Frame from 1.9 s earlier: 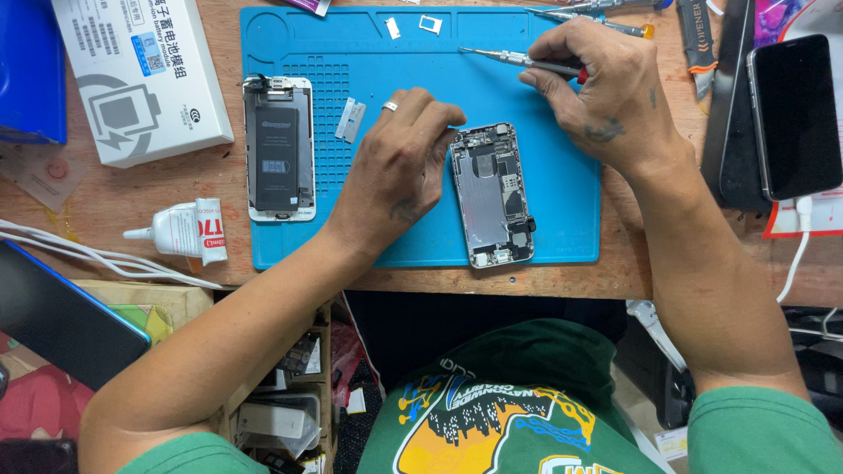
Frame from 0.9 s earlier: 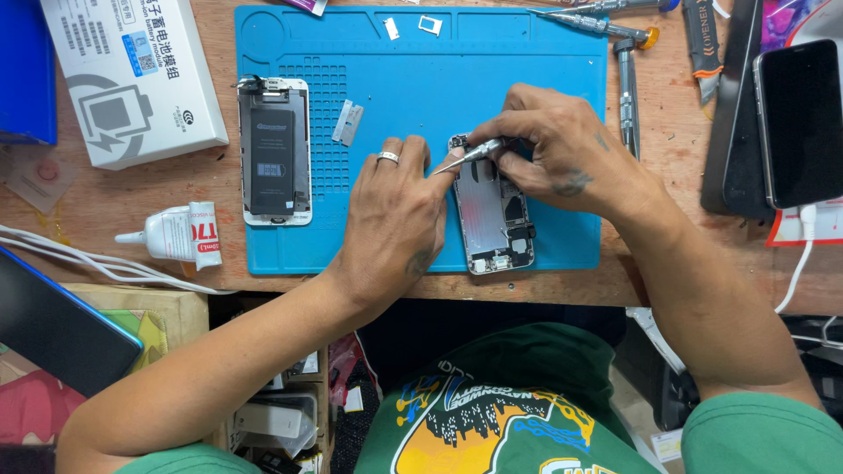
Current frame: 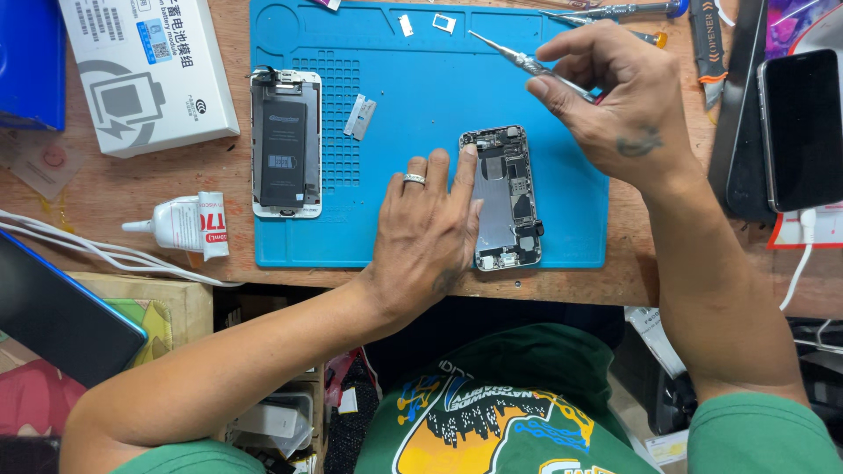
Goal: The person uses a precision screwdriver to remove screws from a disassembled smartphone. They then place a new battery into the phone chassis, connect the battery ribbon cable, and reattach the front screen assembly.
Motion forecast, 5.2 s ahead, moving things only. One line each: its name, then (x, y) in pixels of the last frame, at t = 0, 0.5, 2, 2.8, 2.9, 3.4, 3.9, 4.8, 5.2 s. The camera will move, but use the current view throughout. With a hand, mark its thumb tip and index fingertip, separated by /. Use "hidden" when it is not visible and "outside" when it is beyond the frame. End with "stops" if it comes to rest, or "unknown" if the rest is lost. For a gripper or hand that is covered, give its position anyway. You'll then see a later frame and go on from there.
red-capped precision screwdriver: (537, 68) (547, 67) (520, 98) (545, 111) (547, 106) (548, 101) (548, 100) (518, 123) (525, 124)
left hand: (476, 204)/(467, 148) (484, 211)/(463, 148) (482, 211)/(461, 148) (482, 211)/(461, 148) (481, 211)/(461, 149) (483, 213)/(461, 149) (482, 211)/(462, 149) (484, 210)/(467, 152) (464, 181)/(467, 139)
right hand: (540, 88)/(548, 59) (542, 75)/(555, 62) (518, 99)/(546, 73) (536, 101)/(559, 75) (543, 95)/(565, 69) (549, 90)/(568, 65) (550, 89)/(568, 65) (499, 121)/(516, 85) (504, 127)/(524, 92)

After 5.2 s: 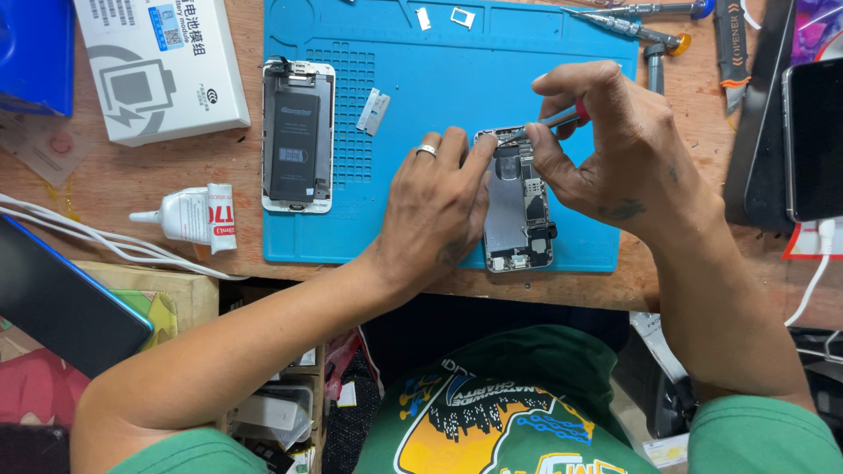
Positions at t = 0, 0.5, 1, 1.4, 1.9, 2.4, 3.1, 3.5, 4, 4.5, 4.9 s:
red-capped precision screwdriver: (551, 122) (548, 124) (549, 122) (552, 122) (553, 123) (551, 121) (473, 84) (462, 88) (560, 111) (554, 122) (551, 121)
left hand: (482, 179)/(488, 136) (478, 187)/(491, 138) (477, 189)/(487, 132) (476, 208)/(485, 146) (488, 209)/(485, 145) (483, 219)/(482, 154) (483, 220)/(479, 158) (483, 224)/(474, 165) (488, 222)/(482, 156) stops
right hand: (527, 125)/(552, 90) (538, 136)/(543, 96) (520, 127)/(551, 90) (523, 129)/(556, 90) (522, 128)/(558, 91) (522, 128)/(559, 90) (462, 92)/(497, 75) (462, 98)/(490, 81) (550, 100)/(589, 80) (532, 119)/(562, 97) (532, 116)/(561, 97)

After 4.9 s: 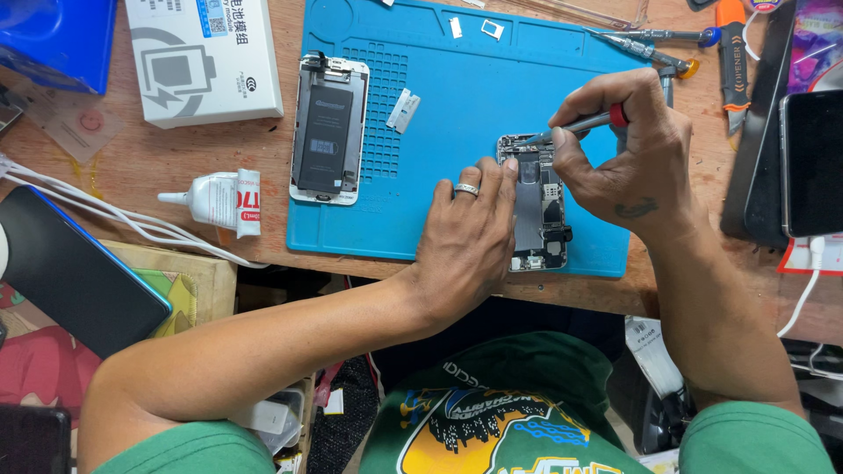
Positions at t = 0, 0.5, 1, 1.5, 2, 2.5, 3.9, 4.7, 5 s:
red-capped precision screwdriver: (574, 128) (585, 116) (580, 114) (581, 115) (565, 135) (538, 121) (550, 105) (586, 121) (585, 122)
right hand: (555, 123)/(587, 105) (568, 108)/(609, 78) (562, 108)/(601, 80) (563, 105)/(602, 78) (542, 136)/(565, 95) (507, 129)/(520, 96) (525, 115)/(566, 74) (573, 127)/(609, 89) (572, 125)/(607, 90)

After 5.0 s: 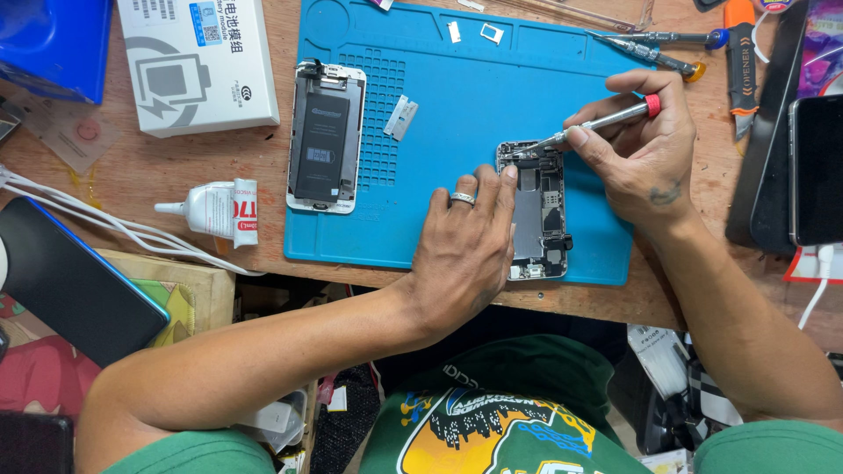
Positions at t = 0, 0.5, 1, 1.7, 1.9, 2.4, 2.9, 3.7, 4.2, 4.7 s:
red-capped precision screwdriver: (589, 126) (588, 127) (588, 130) (568, 141) (572, 138) (574, 139) (573, 140) (551, 148) (547, 132) (539, 136)
right hand: (576, 130)/(612, 94) (575, 131)/(610, 95) (571, 134)/(613, 99) (542, 150)/(584, 107) (551, 148)/(592, 100) (545, 146)/(591, 103) (546, 154)/(591, 109) (527, 157)/(547, 111) (511, 136)/(524, 106) (514, 153)/(531, 120)

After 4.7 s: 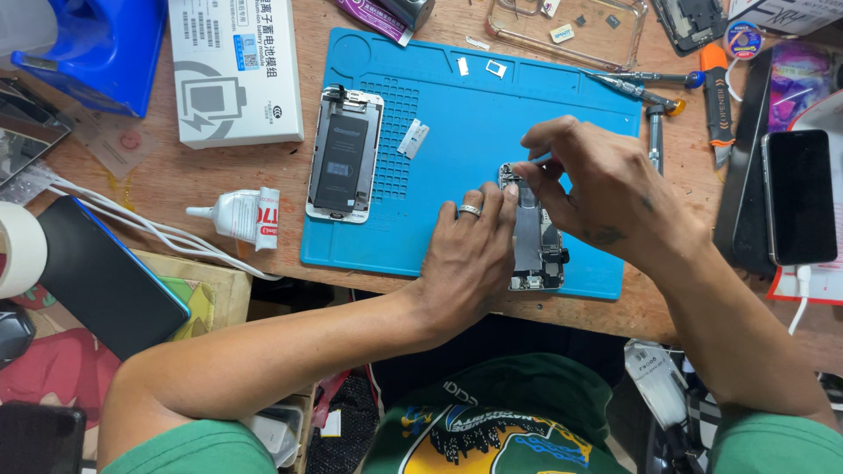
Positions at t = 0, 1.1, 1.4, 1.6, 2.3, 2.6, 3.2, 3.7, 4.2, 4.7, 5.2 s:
red-capped precision screwdriver: (543, 158) (565, 161) (571, 160) (629, 129) (626, 141) (608, 140) (596, 146) (598, 149) (595, 147) (594, 148) (582, 147)
open smartphone chassis: (531, 226) (533, 224) (533, 225) (533, 226) (553, 225) stops
left hand: (503, 243)/(506, 183) (505, 243)/(508, 180) (506, 242)/(508, 182) (507, 239)/(510, 180) (518, 359)/(530, 328) (499, 395)/(508, 369) (480, 376)/(487, 360) (475, 303)/(484, 296) (390, 154)/(341, 98) (396, 158)/(348, 104) (392, 158)/(335, 108)
right hand: (520, 173)/(535, 144) (541, 173)/(568, 137) (543, 171)/(571, 133) (606, 135)/(651, 104) (611, 152)/(639, 134) (607, 153)/(623, 143) (590, 161)/(607, 147) (587, 159)/(605, 151) (583, 160)/(600, 146) (581, 165)/(595, 152) (576, 163)/(591, 149)

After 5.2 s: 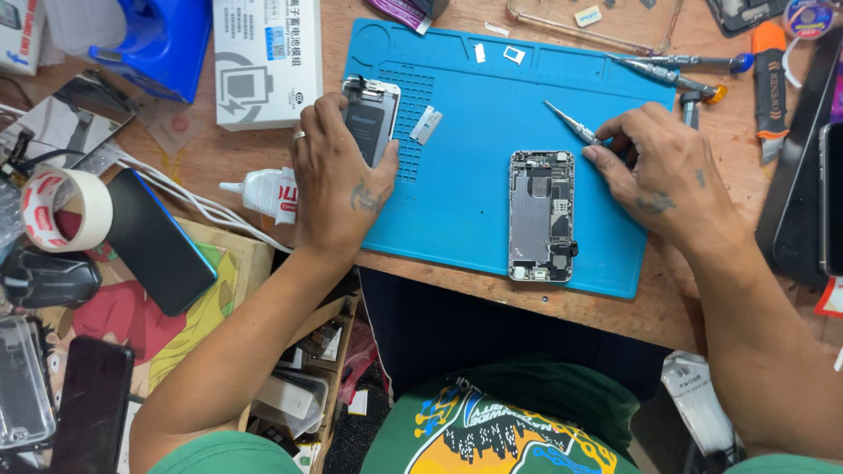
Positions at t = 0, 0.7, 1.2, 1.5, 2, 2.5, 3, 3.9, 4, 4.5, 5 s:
red-capped precision screwdriver: (587, 134) (580, 137) (610, 93) stops
white phone screen assembly: (365, 142) (400, 166) stops
black phone battery: (362, 142) (396, 161) (387, 167) (385, 164) (498, 202) (528, 197) (527, 205) (524, 210) stops
left hand: (395, 147)/(339, 99) (426, 172)/(363, 95) (408, 174)/(376, 123) (399, 179)/(373, 117) (505, 195)/(499, 157) (519, 272)/(512, 236) (522, 284)/(514, 229) (521, 286)/(520, 247) (522, 284)/(520, 249) (523, 285)/(522, 252) (523, 286)/(538, 246)
right hand: (588, 152)/(606, 136) (545, 178)/(561, 163) (576, 149)/(590, 141) (571, 149)/(588, 140) (533, 186)/(534, 135) (547, 176)/(544, 151) (543, 183)/(543, 158) (533, 190)/(534, 163) (532, 192)/(535, 164) (562, 234)/(568, 213) (550, 240)/(563, 215)

